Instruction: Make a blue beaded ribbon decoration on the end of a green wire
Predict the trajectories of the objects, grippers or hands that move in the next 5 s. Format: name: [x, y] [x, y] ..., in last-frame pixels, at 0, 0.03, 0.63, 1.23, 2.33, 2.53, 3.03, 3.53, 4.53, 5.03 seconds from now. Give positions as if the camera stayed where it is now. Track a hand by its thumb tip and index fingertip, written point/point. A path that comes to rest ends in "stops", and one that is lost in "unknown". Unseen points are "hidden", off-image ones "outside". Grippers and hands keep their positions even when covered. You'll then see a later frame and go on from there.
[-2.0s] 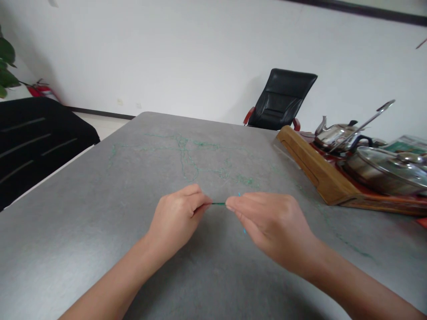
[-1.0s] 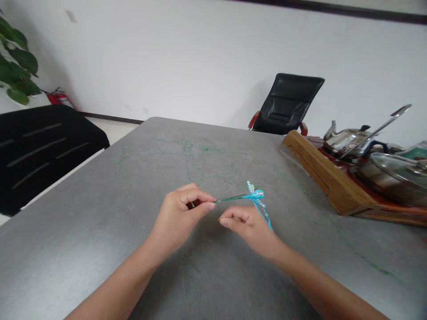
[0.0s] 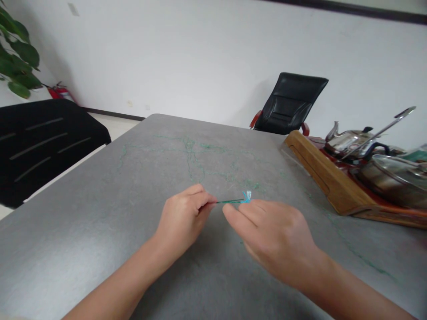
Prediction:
green wire with blue beaded ribbon decoration: [240, 201] [239, 202] [248, 220] [243, 211] [232, 190] [237, 196] [256, 204] [244, 188] [246, 200] [251, 201]
thin green thread: [242, 244] [242, 243] [252, 252] [253, 246] [315, 245] [316, 245] [317, 245] [316, 249] [309, 248] [311, 248]
left hand: [212, 202]/[218, 207] [212, 203]/[218, 207] [217, 212]/[221, 217] [216, 207]/[223, 208] [207, 196]/[213, 194] [209, 199]/[217, 199] [220, 205]/[228, 206] [217, 201]/[220, 201] [215, 206]/[222, 211] [221, 206]/[223, 213]
right hand: [241, 216]/[231, 221] [242, 213]/[232, 218] [247, 195]/[244, 204] [243, 204]/[245, 214] [230, 200]/[234, 201] [247, 193]/[245, 202] [235, 205]/[236, 211] [223, 207]/[217, 212] [233, 208]/[225, 207] [233, 204]/[229, 206]

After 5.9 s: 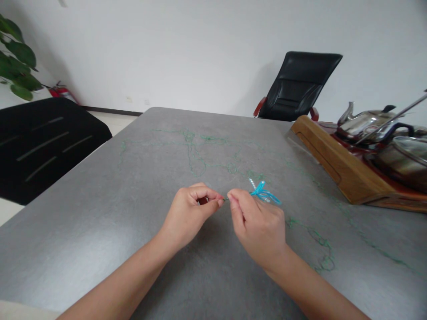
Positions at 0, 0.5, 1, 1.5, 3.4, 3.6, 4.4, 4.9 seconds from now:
green wire with blue beaded ribbon decoration: [254, 193] [252, 190] [264, 188] [258, 219] [225, 176] [230, 176] [261, 209] [251, 187]
thin green thread: [321, 243] [321, 240] [319, 240] [322, 261] hidden [349, 263] [314, 240] [333, 235]
left hand: [223, 199]/[224, 208] [221, 200]/[225, 209] [218, 203]/[221, 213] [220, 211]/[228, 221] [200, 183]/[205, 186] [203, 184]/[209, 185] [222, 207]/[235, 210] [222, 199]/[226, 199]
right hand: [234, 197]/[230, 201] [234, 196]/[230, 199] [231, 194]/[228, 204] [239, 196]/[244, 205] unknown

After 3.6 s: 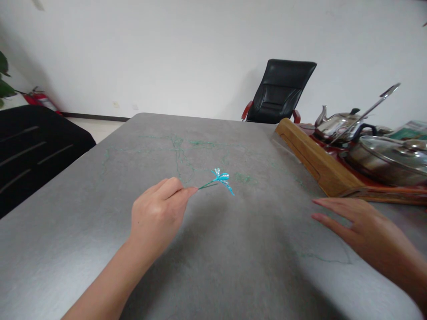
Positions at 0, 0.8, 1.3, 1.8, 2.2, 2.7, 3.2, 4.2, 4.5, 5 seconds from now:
green wire with blue beaded ribbon decoration: [214, 181] [243, 213] [234, 191] [235, 192] [235, 192] [235, 193] [236, 195] [238, 198] [236, 196] [234, 194]
thin green thread: [327, 258] [293, 239] [309, 233] [309, 233] [309, 233] [309, 233] [309, 233] [309, 233] [309, 233] [305, 233]
left hand: [187, 191]/[195, 192] [205, 213]/[219, 216] [207, 205]/[211, 205] [213, 207]/[214, 209] [216, 209]/[215, 209] [216, 210]/[216, 209] [215, 210]/[217, 211] [216, 211]/[218, 213] [214, 207]/[216, 208] [210, 208]/[213, 207]
right hand: [315, 214]/[314, 208] [244, 186]/[245, 193] [227, 202]/[225, 194] [230, 195]/[230, 193] [229, 195]/[231, 191] [228, 196]/[229, 194] [219, 205]/[222, 200] [227, 201]/[222, 205] [214, 214]/[213, 200] [224, 217]/[215, 215]

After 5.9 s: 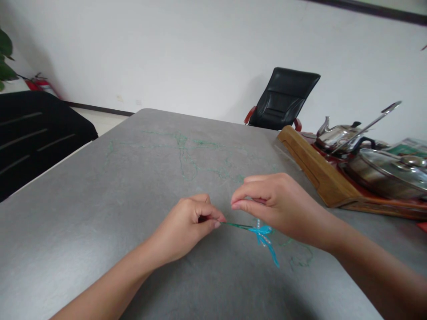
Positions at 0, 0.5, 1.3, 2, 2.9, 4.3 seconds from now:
green wire with blue beaded ribbon decoration: [252, 229] [260, 242] [240, 199] [246, 223] [256, 226] [246, 223]
thin green thread: [299, 258] [299, 253] [223, 224] [289, 257] [224, 210] [224, 209]
left hand: [217, 221]/[227, 227] [222, 226]/[225, 234] [211, 204]/[212, 208] [213, 214]/[220, 221] [217, 213]/[224, 221] [211, 214]/[218, 221]
right hand: [235, 203]/[234, 211] [232, 197]/[233, 201] [240, 242]/[234, 258] [241, 193]/[238, 204] [226, 201]/[228, 207] [239, 197]/[238, 213]

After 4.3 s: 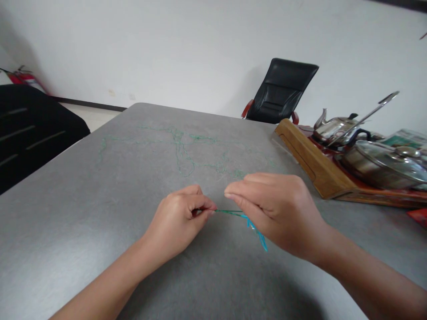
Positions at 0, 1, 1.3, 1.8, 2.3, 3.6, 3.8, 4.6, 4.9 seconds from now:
green wire with blue beaded ribbon decoration: [244, 217] [241, 216] [229, 198] [243, 197] [235, 189] [243, 221] [247, 227] [245, 202] [237, 192]
thin green thread: [221, 204] [288, 244] [312, 187] [283, 201] [281, 224] [221, 206] [224, 206] [286, 228] [285, 235]
left hand: [208, 209]/[215, 216] [209, 207]/[222, 209] [201, 196]/[211, 195] [211, 202]/[216, 203] [210, 200]/[212, 198] [210, 212]/[218, 219] [213, 214]/[221, 223] [208, 199]/[213, 204] [203, 196]/[208, 198]
right hand: [236, 191]/[235, 208] [237, 186]/[239, 192] [331, 179]/[322, 196] [233, 204]/[226, 180] [225, 214]/[215, 216] [228, 195]/[225, 199] [229, 192]/[226, 196] [219, 211]/[224, 216] [221, 223]/[221, 232]

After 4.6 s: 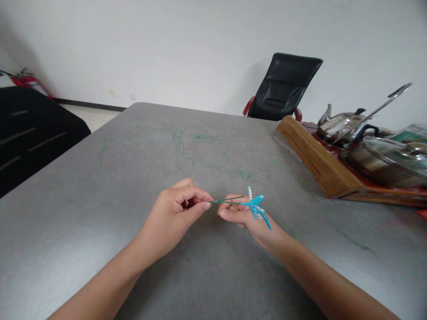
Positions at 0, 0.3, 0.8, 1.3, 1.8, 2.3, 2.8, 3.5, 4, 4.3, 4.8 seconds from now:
green wire with blue beaded ribbon decoration: [246, 204] [237, 193] [239, 205] [243, 223] [247, 229] [248, 204] [235, 190] [243, 198] [241, 198] [235, 189] [236, 197]
thin green thread: [290, 231] [288, 239] [220, 213] [221, 204] [222, 204] [218, 205] [290, 239] [290, 239] [290, 239] [290, 239] [219, 209]
left hand: [207, 201]/[212, 206] [203, 197]/[207, 200] [204, 203]/[209, 208] [207, 212]/[216, 218] [211, 216]/[220, 224] [209, 204]/[218, 202] [207, 200]/[212, 200] [217, 210]/[221, 211] [216, 209]/[223, 210] [213, 202]/[217, 203] [207, 204]/[215, 206]
right hand: [219, 213]/[224, 218] [221, 226]/[221, 236] [241, 232]/[226, 231] [233, 190]/[230, 197] [226, 185]/[225, 191] [217, 207]/[221, 211] [224, 211]/[230, 185] [234, 202]/[236, 200] [232, 202]/[234, 199] [214, 219]/[214, 214] [238, 223]/[224, 223]

